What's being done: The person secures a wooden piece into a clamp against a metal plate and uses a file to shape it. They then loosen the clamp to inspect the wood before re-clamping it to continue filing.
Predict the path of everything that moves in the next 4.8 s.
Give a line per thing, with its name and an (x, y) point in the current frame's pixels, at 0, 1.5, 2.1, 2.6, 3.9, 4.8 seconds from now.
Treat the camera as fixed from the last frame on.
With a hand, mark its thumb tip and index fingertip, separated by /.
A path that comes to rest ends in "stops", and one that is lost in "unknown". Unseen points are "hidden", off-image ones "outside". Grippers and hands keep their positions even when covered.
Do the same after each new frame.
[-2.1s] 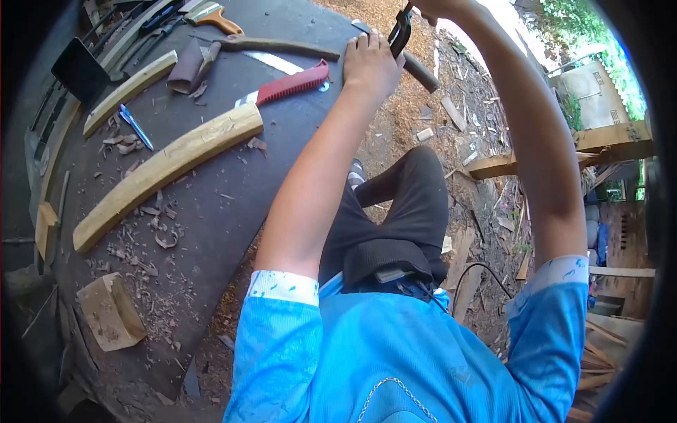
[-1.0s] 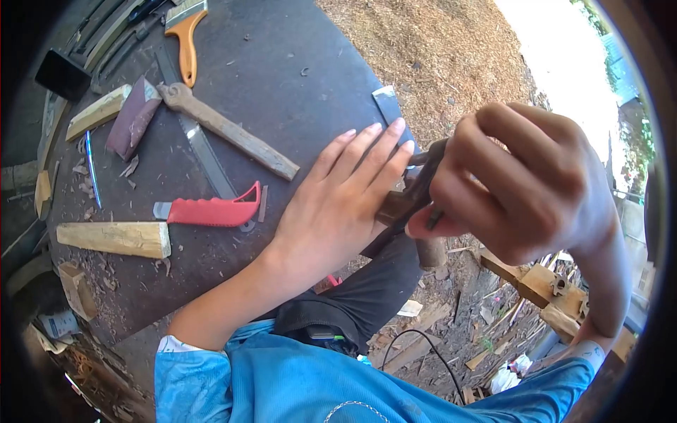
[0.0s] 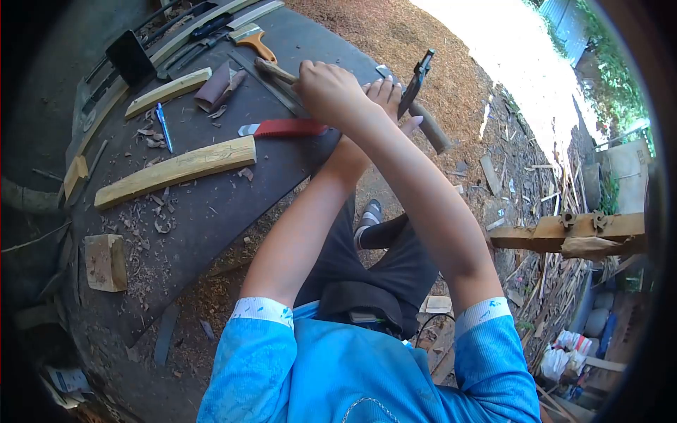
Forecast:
carved dark wooden stick: (288, 78) (412, 87) (397, 73) (400, 76) (409, 81) (388, 67)
left hand: (416, 120)/(395, 84) (385, 93)/(388, 76) stops
right hand: (299, 89)/(310, 78) (439, 109)/(429, 93) (425, 94)/(413, 80) (429, 97)/(417, 83) (434, 106)/(424, 88) (416, 92)/(403, 75)

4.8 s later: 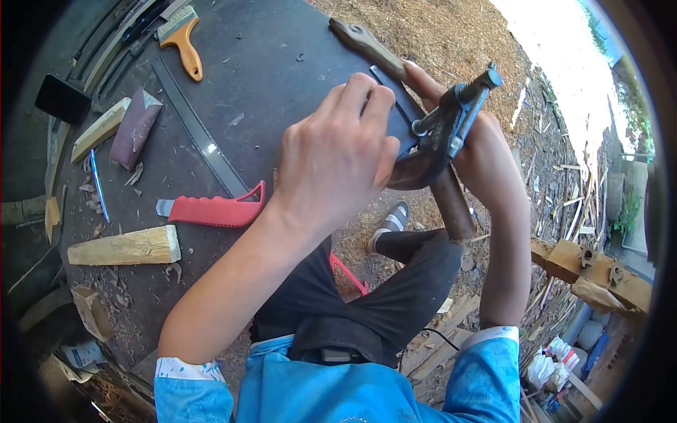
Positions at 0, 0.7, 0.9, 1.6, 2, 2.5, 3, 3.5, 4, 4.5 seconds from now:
carved dark wooden stick: (396, 67) (495, 100) (460, 121) (484, 124) (485, 126) (467, 118) (426, 86) (431, 105) (435, 131) (422, 78)
wooden-handled chisel blade: (442, 182) (442, 182) (433, 184) (430, 188) (427, 188) (427, 181) stops
left hand: (377, 131)/(387, 104) (357, 102)/(367, 76) (355, 94)/(361, 70) (357, 94)/(363, 68) (359, 90)/(366, 66) (359, 94)/(366, 68) (365, 96)/(364, 71) unknown
right hand: (440, 120)/(422, 84) (476, 144)/(454, 159) (439, 153)/(429, 159) (440, 153)/(437, 168) (439, 152)/(432, 163) (472, 150)/(440, 173) (445, 119)/(437, 111) (459, 152)/(449, 105) (461, 178)/(452, 152) (442, 132)/(437, 120)

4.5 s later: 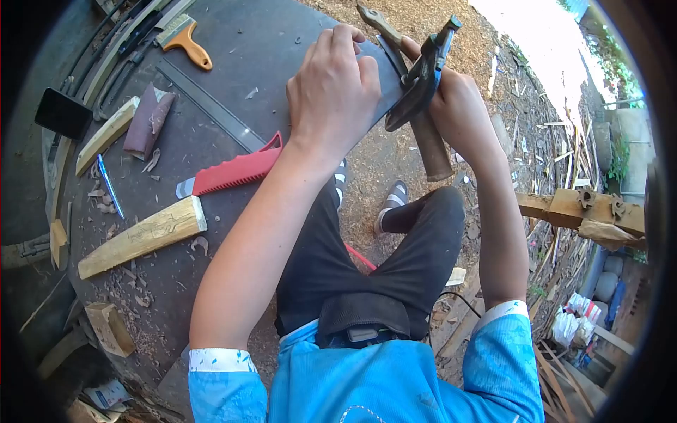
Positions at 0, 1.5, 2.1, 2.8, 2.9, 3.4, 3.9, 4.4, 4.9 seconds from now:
carved dark wooden stick: (400, 42) (391, 34) (419, 61) (395, 34) (416, 52) (421, 66) (398, 37) (407, 53) (409, 50)
left hand: (359, 58)/(354, 45) (373, 69)/(362, 40) (379, 73)/(364, 41) (376, 71)/(361, 39) stops
right hand: (424, 81)/(419, 73) (423, 73)/(410, 50) (457, 110)/(445, 74) (423, 69)/(408, 43) (449, 95)/(435, 65) (462, 120)/(450, 87) (425, 74)/(414, 50) (444, 104)/(431, 73) (441, 74)/(425, 86)

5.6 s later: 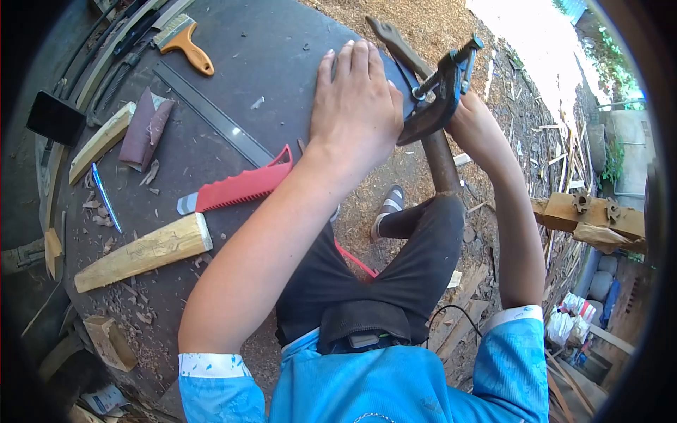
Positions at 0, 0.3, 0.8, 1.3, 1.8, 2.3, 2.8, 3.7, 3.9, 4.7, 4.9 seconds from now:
carved dark wooden stick: (420, 66) (413, 58) (431, 51) (426, 74) (432, 76) (427, 70) (408, 48) (404, 46) (433, 81) (417, 67) (409, 53)
right hand: (442, 90)/(447, 118) (432, 74)/(437, 103) (445, 70)/(436, 90) (454, 110)/(442, 84) (460, 121)/(453, 87) (454, 107)/(445, 90) (438, 77)/(425, 60) (430, 77)/(415, 52) (468, 124)/(456, 91) (442, 95)/(430, 73) (435, 84)/(420, 59)

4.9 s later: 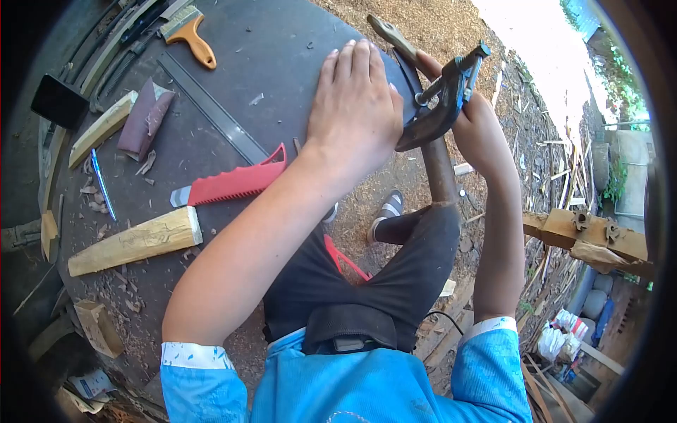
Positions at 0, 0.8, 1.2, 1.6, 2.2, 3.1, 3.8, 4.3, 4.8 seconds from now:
carved dark wooden stick: (415, 57) (450, 113) (474, 170) (522, 261) (521, 293) (506, 149) (498, 211) (426, 60) (432, 73)
left hand: (389, 86)/(370, 47) (391, 88)/(371, 48) (390, 81)/(372, 42) (484, 83)/(494, 14) (550, 289)/(543, 267) (514, 119)/(514, 128) (465, 269)/(462, 228) (400, 75)/(382, 45) (399, 76)/(374, 40)
right hand: (439, 91)/(426, 65) (476, 162)/(464, 126) (494, 201)/(487, 171) (516, 293)/(502, 283) (508, 315)/(482, 304) (507, 189)/(491, 187) (503, 260)/(499, 230) (444, 88)/(435, 70) (464, 121)/(452, 89)

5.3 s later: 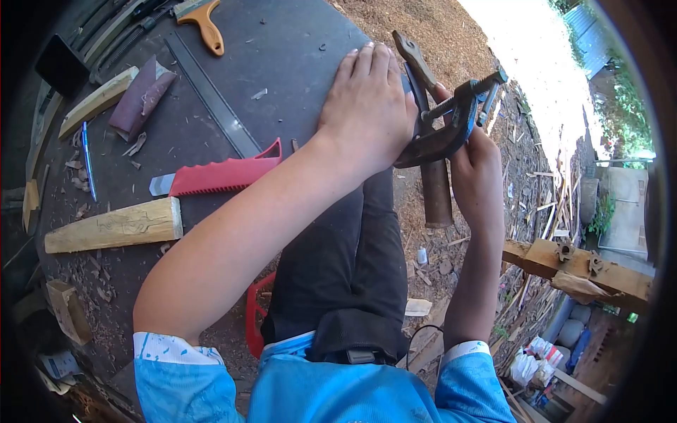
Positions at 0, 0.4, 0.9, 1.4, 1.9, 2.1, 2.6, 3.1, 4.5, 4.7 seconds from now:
carved dark wooden stick: (432, 85) (436, 90) (438, 93) (436, 90) (433, 87) (439, 94) (436, 87) (447, 104) (442, 106) (435, 85)
right hand: (451, 124)/(441, 96) (458, 136)/(452, 113) (458, 145)/(450, 125) (452, 176)/(446, 146) (448, 129)/(446, 109) (455, 136)/(453, 113) (454, 131)/(450, 106) (472, 156)/(469, 122) (461, 157)/(461, 124) (452, 127)/(446, 105)

